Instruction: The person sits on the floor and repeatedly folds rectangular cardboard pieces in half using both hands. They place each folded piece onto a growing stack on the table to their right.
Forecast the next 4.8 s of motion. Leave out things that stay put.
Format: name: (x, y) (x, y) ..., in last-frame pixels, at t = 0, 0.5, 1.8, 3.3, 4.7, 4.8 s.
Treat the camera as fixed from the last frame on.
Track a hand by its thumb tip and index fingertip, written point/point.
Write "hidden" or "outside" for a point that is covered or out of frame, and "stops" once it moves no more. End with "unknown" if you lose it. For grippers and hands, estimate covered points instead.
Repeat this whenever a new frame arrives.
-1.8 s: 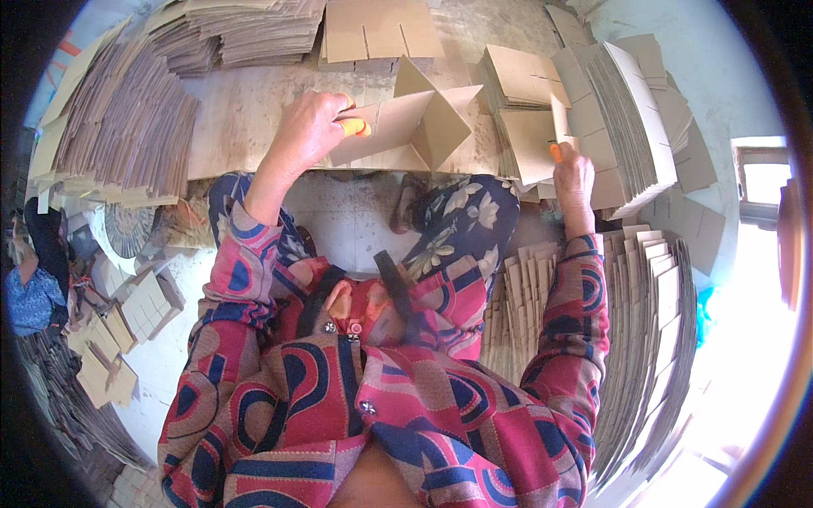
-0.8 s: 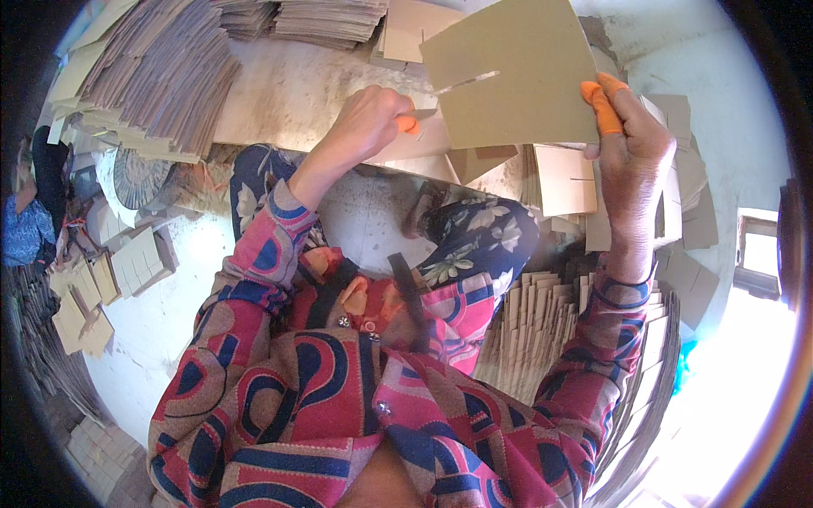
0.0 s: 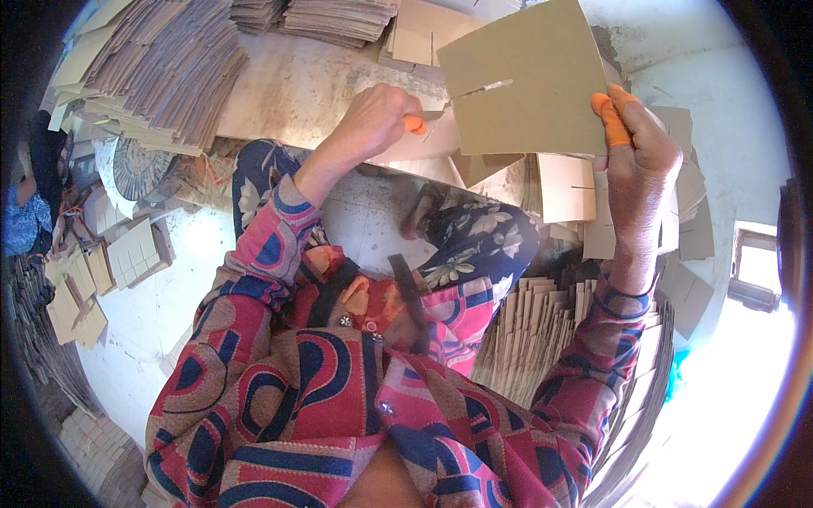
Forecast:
interlocked cardboard divider: (451, 150) (446, 148) (468, 164) (479, 132) (449, 144) (447, 148)
single-slot cardboard piece: (523, 84) (519, 84) (487, 96) (450, 143) (437, 145) (436, 147)
left hand: (414, 121)/(415, 118) (416, 119)/(414, 115) (421, 123)/(420, 121) (435, 132)/(424, 126) (425, 124)/(426, 128) (426, 125)/(425, 130)
right hand: (613, 117)/(608, 90) (580, 108)/(592, 78) (524, 109)/(540, 65) (476, 158)/(514, 122) (464, 145)/(479, 140) (466, 145)/(481, 141)

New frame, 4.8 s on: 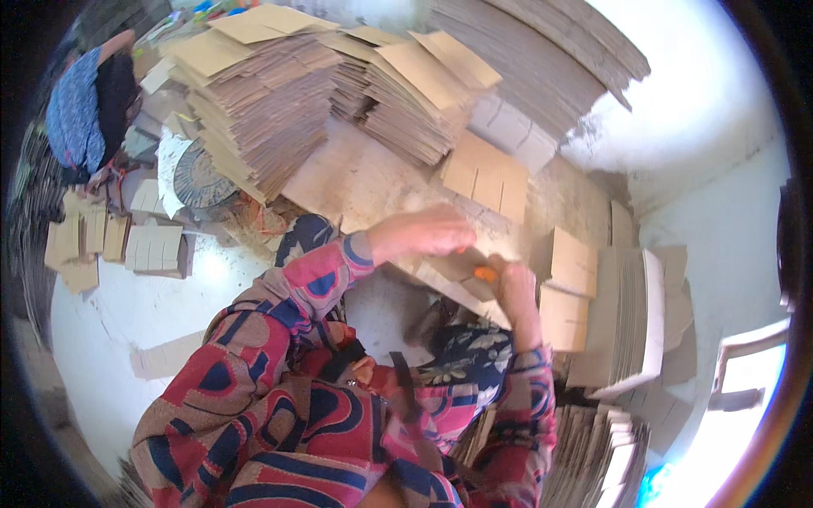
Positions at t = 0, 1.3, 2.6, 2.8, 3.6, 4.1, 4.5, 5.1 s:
two-slot cardboard piece: (486, 175) (486, 175) (489, 180) (498, 181) (481, 258) stops
single-slot cardboard piece: (564, 319) (564, 319) (573, 311) (575, 313) (582, 261) (567, 251) (532, 254) (500, 266)
left hand: (454, 247)/(452, 251) (313, 78)/(343, 60) (476, 199)/(475, 195) (496, 185)/(496, 182) (467, 247)/(467, 246) (467, 241)/(470, 242) (468, 248)/(468, 246) (478, 251)/(476, 245)
right hand: (481, 270)/(494, 268) (536, 319)/(568, 319) (537, 328)/(546, 329) (549, 336)/(562, 315) (607, 281)/(631, 246) (593, 268)/(614, 229) (547, 264)/(566, 223) (489, 280)/(516, 238)

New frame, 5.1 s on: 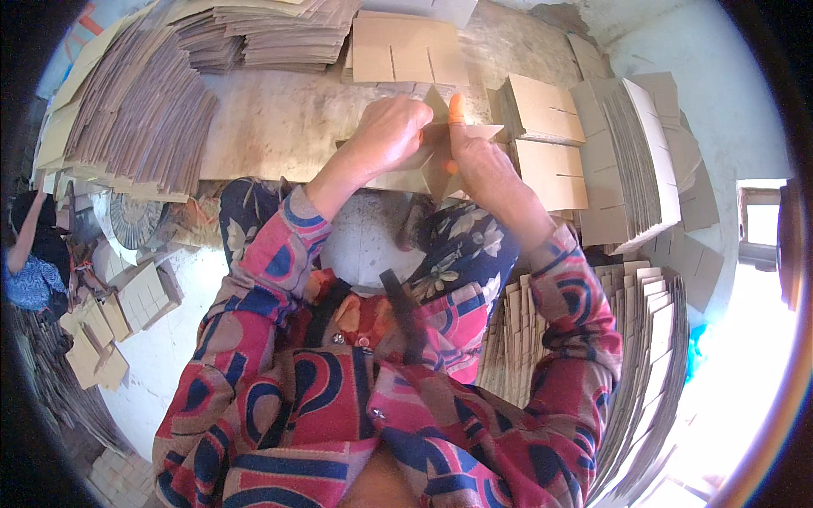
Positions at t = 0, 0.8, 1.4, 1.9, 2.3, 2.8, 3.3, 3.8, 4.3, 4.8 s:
two-slot cardboard piece: (426, 142) (422, 147) (395, 158) (383, 160) (381, 165) (386, 162) (416, 154) (391, 174) (395, 155) hidden
single-slot cardboard piece: (440, 146) (450, 144) (430, 175) (450, 182) (448, 184) (447, 162) (447, 139) (413, 170) (422, 144) hidden
single-slot cardboard piece: (551, 174) (565, 167) (501, 99) (452, 91) (440, 96) (396, 121) (397, 159) (379, 177) (381, 161) hidden
left hand: (418, 133)/(412, 127) (385, 148)/(367, 143) (374, 157)/(371, 139) (359, 149)/(369, 150) (364, 147)/(365, 149) (374, 149)/(370, 147) (384, 159)/(379, 142) (384, 159)/(385, 127) (383, 161)/(382, 142) unknown
right hand: (445, 161)/(458, 102) (551, 182)/(556, 183) (598, 110)/(607, 59) (540, 82)/(538, 32) (520, 77)/(516, 30) (444, 149)/(434, 81) (429, 139)/(473, 112) (449, 168)/(424, 137) (467, 169)/(458, 135) (446, 242)/(456, 223)

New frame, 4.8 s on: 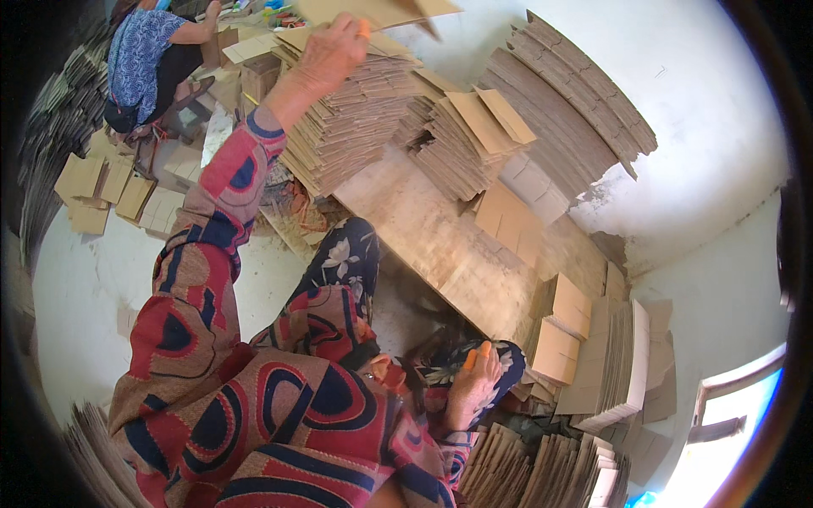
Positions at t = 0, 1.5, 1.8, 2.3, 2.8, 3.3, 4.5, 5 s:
two-slot cardboard piece: (511, 224) (511, 224) (505, 222) (505, 221) (522, 224) (509, 276) (502, 282) (494, 281)
single-slot cardboard piece: (556, 352) (561, 350) (561, 342) (592, 315) (597, 302) (581, 291) (507, 291) (517, 294)
left hand: (350, 47)/(363, 26) (497, 248)/(505, 222) (490, 248)/(498, 233) (492, 239)/(491, 238) (521, 228)/(525, 226) (497, 270)/(497, 270) (502, 277)/(499, 271) (470, 275)/(481, 247)
right hand: (475, 353)/(489, 343) (543, 359)/(546, 363) (545, 365)/(562, 355) (591, 342)/(624, 335) (602, 328)/(639, 323) (596, 312)/(633, 290) (506, 302)/(530, 269) (520, 357)/(552, 356)

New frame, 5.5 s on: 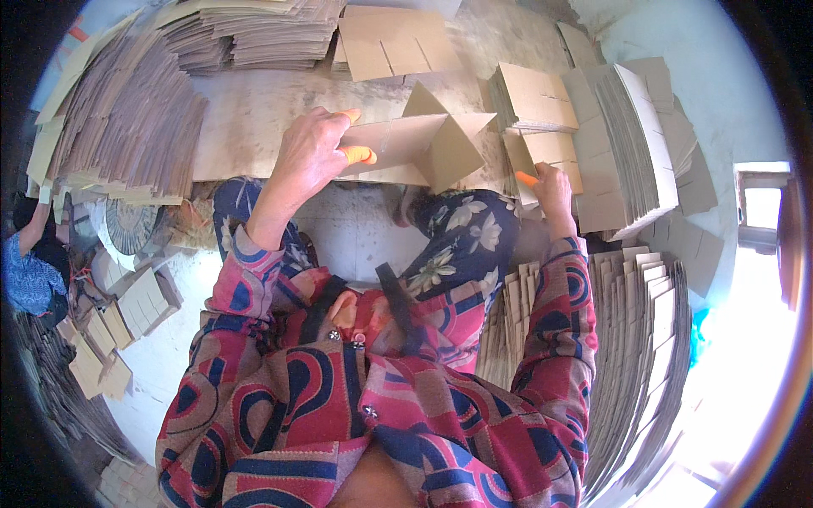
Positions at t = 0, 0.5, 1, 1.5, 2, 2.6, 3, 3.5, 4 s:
two-slot cardboard piece: (404, 142) (397, 142) (390, 146) (388, 150) (393, 149) (416, 144) (401, 158) (377, 93) hidden
single-slot cardboard piece: (447, 140) (438, 146) (446, 179) hidden hidden (439, 128) (416, 161) (430, 84) hidden
single-slot cardboard piece: (551, 159) (528, 72) (427, 83) (392, 91) (327, 106) (336, 149) (331, 160) (144, 197) (56, 100)
left hand: (363, 156)/(353, 115) (374, 146)/(368, 121) (371, 136)/(372, 131) (375, 135)/(377, 131) (379, 139)/(381, 129) (383, 135)/(398, 86) (370, 139)/(398, 113) (319, 167)/(337, 125) (62, 129)/(58, 101)
right hand: (534, 174)/(537, 168) (598, 98)/(645, 50) (504, 81)/(521, 16) (484, 77)/(491, 14) (432, 128)/(430, 47) (423, 138)/(459, 114) (440, 159)/(427, 139) (428, 174)/(423, 146) (448, 194)/(454, 182)

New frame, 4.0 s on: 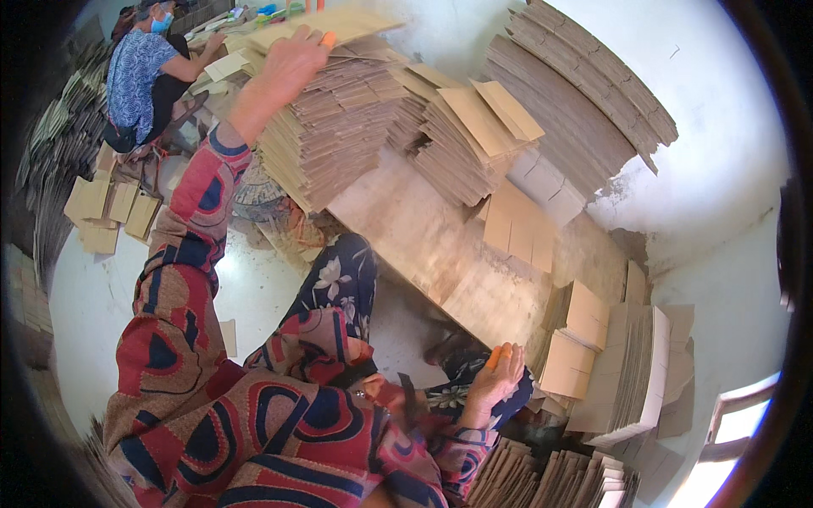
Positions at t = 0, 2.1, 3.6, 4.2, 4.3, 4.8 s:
two-slot cardboard piece: (520, 226) (536, 256) (491, 285) (481, 297) (487, 299) (508, 298)
single-slot cardboard piece: (567, 366) (620, 327) (530, 282) (515, 296) (511, 304) (518, 301)
left hand: (308, 63)/(324, 42) (503, 249)/(511, 248) (485, 274)/(488, 273) (488, 273)/(490, 272) (492, 279)/(494, 279) (494, 291)/(490, 279)
right hand: (498, 352)/(507, 345) (624, 364)/(668, 354) (543, 301)/(571, 259) (522, 313)/(546, 269) (516, 314)/(539, 272) (531, 321)/(563, 298)

